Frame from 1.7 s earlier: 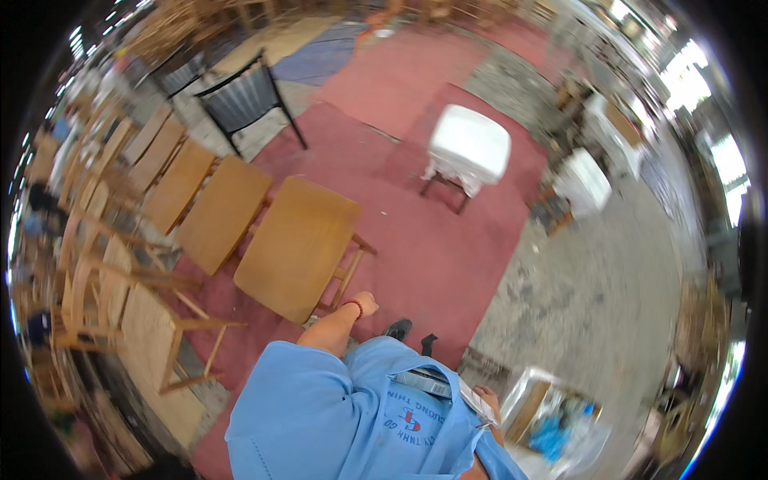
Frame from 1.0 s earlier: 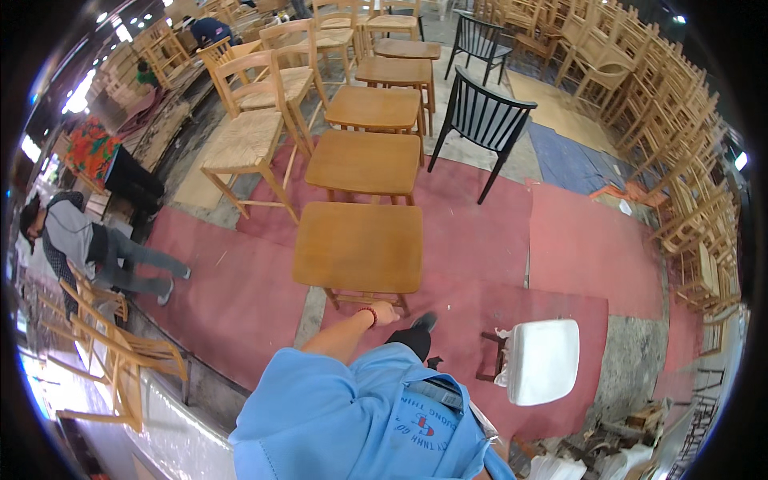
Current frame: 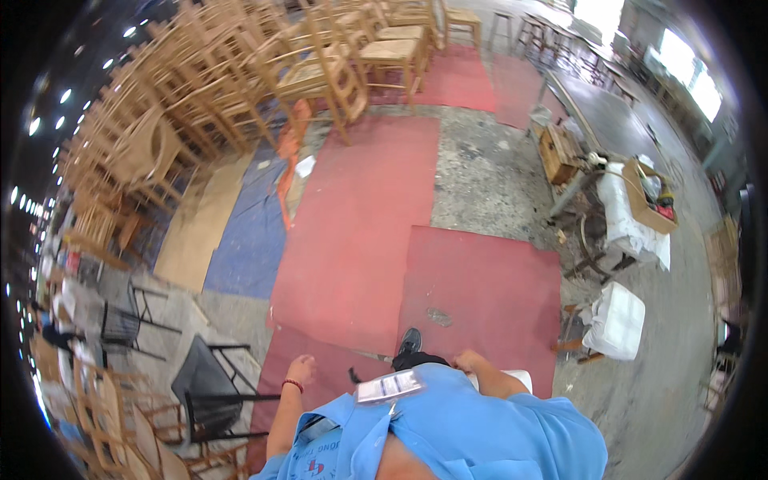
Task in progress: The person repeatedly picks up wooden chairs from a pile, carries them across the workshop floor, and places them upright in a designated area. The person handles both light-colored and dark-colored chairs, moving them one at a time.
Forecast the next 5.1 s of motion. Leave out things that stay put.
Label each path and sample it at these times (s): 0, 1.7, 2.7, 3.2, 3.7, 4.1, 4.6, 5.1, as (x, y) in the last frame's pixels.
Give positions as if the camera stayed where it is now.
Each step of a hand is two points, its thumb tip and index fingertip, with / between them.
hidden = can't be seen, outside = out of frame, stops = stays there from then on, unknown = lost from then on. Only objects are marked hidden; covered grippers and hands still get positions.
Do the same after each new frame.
brown wooden bar stool: (620, 91) (620, 91) (620, 91) (620, 91) (615, 88) (588, 75) (585, 50) (570, 11)
left hand: (311, 357)/(314, 358) (455, 93)/(452, 95) (513, 67)/(512, 69) (555, 55)/(555, 56) (559, 61)/(557, 63) (586, 72)/(584, 77) (584, 44)/(586, 48) (572, 4)/(580, 7)
right hand: (450, 364)/(449, 363) (533, 103)/(533, 107) (568, 95)/(566, 99) (624, 102)/(622, 110) (614, 100)/(614, 108) (582, 74)/(580, 81) (579, 53)/(578, 60) (554, 17)/(559, 23)

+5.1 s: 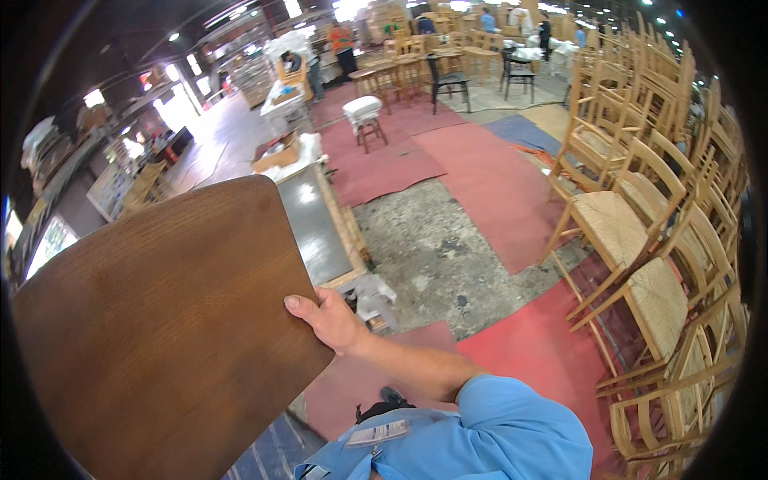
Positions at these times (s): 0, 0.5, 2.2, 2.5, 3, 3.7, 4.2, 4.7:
brown wooden bar stool: (168, 330) (244, 201) (219, 213) (199, 219) (199, 216) (198, 219) (198, 214) (203, 190)
left hand: (112, 472)/(96, 442) (166, 271)/(163, 256) (227, 216)/(226, 226) (238, 227)/(236, 237) (239, 225)/(236, 236) (235, 220)/(235, 229) (228, 210)/(227, 225) (159, 148)/(160, 156)
right hand: (289, 299)/(276, 302) (325, 171)/(321, 181) (251, 182)/(247, 181) (246, 184)/(244, 184) (247, 184)/(243, 185) (255, 183)/(252, 184) (291, 191)/(291, 194) (302, 198)/(303, 200)

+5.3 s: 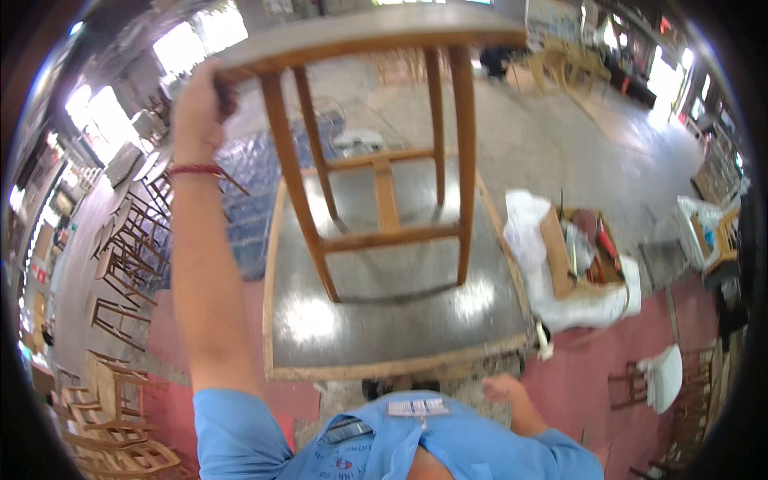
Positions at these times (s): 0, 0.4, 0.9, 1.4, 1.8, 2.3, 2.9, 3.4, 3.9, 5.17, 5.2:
brown wooden bar stool: (374, 144) (379, 146) (385, 147) (394, 107) (387, 104) (364, 120) (337, 157) (348, 219) (502, 376) (668, 352) (672, 343)
right hand: (484, 381)/(483, 386) (517, 375)/(512, 373) (481, 321)/(485, 317) (434, 227)/(437, 234) (428, 216)/(432, 222) (435, 237)/(441, 237) (493, 373)/(517, 369) (532, 355)/(503, 318) (591, 479)/(576, 451) (626, 444)/(618, 442) (627, 441)/(620, 439)

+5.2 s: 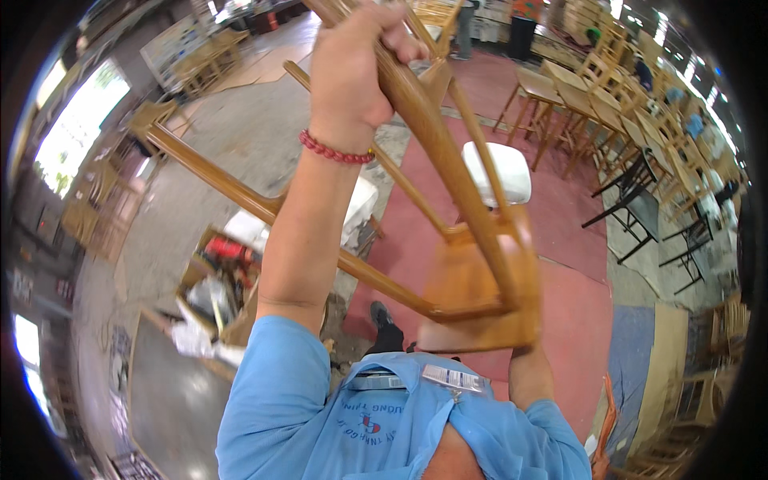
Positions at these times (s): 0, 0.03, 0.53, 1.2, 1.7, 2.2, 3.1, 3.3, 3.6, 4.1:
brown wooden bar stool: (402, 222) (397, 202) (322, 114) (309, 136) (291, 139) stops
left hand: (393, 13)/(379, 26) (407, 14)/(393, 23) (317, 123)/(307, 126) (276, 175)/(271, 178) (358, 278)/(348, 279) outside outside outside outside outside
right hand: (520, 287)/(510, 292) (518, 282)/(509, 287) (477, 337)/(485, 346) (363, 117)/(357, 115) (398, 184)/(400, 179) (343, 359)/(344, 355) outside outside outside outside

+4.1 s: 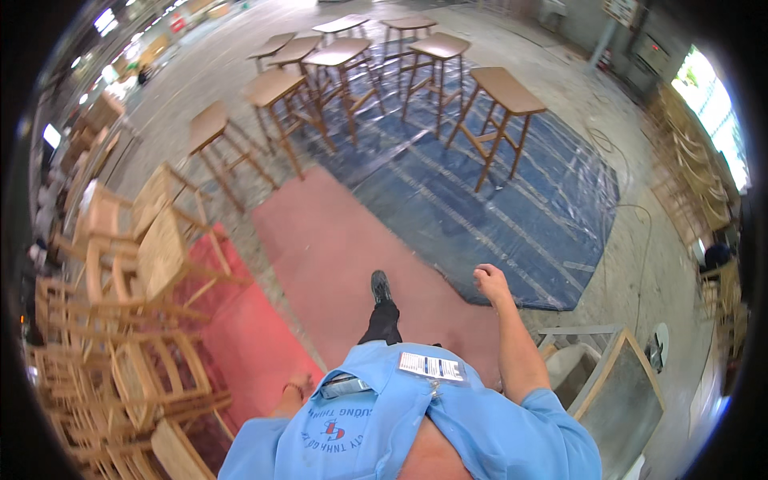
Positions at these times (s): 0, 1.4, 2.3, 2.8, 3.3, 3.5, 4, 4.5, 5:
brown wooden bar stool: (496, 120) (502, 111) (478, 242) (585, 429) outside outside hidden hidden hidden
left hand: (309, 375)/(313, 378) (341, 207)/(338, 212) (485, 200)/(490, 204) outside unknown
right hand: (478, 276)/(477, 275) (497, 144)/(497, 148) (460, 317)/(450, 319) (444, 477)/(470, 460) outside outside outside unknown

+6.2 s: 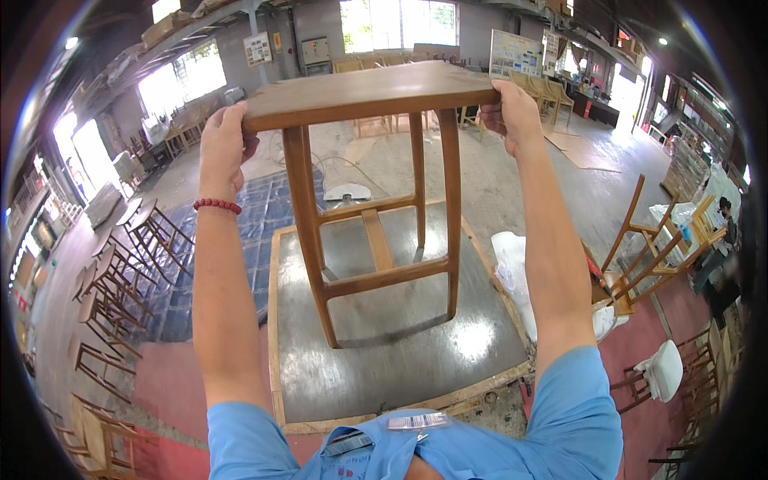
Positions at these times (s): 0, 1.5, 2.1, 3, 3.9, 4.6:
brown wooden bar stool: (374, 192) (372, 208) (377, 218) (510, 390) hidden (714, 369)
left hand: (241, 103)/(248, 109) (243, 96)/(252, 104) (252, 95)/(260, 101) (310, 355)/(346, 342) unknown
right hand: (496, 82)/(488, 89) (487, 416)/(487, 419) (484, 437)/(482, 443) (631, 475)/(601, 445) outside unknown

